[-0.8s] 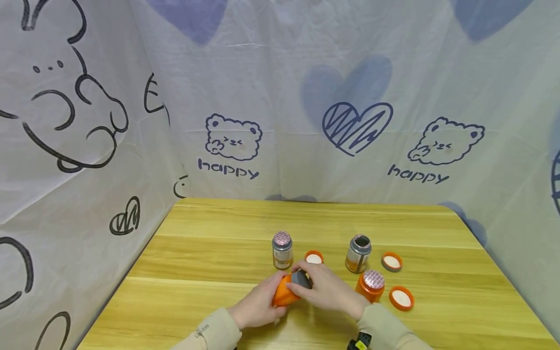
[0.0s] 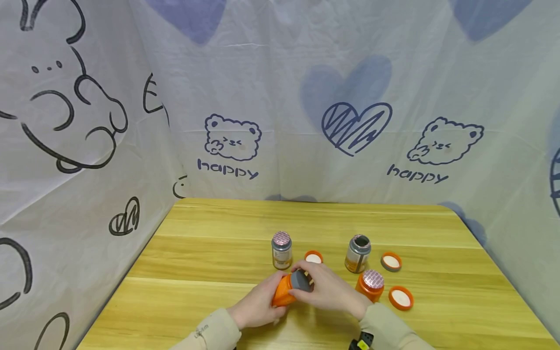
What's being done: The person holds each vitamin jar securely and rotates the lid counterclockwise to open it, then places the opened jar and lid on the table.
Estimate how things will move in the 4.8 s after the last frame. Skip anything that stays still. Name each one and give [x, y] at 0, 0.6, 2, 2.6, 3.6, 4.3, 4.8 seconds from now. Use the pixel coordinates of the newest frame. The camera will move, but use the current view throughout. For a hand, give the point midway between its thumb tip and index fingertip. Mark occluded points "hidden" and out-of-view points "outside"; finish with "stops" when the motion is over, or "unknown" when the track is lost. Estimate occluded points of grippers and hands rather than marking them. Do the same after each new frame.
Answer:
small orange vitamin jar: [284, 291] [284, 290] [283, 288] [280, 282] [279, 274] [279, 271] [281, 277]
gray lid with orange rim: [300, 281] [300, 280] [299, 279] [301, 273] [304, 270] [309, 277] [312, 286]
left hand: [288, 287] [289, 287] [287, 284] [284, 280] [285, 271] [287, 266] [286, 271]
right hand: [286, 277] [284, 273] [287, 275] [290, 270] [293, 266] [302, 269] [305, 276]

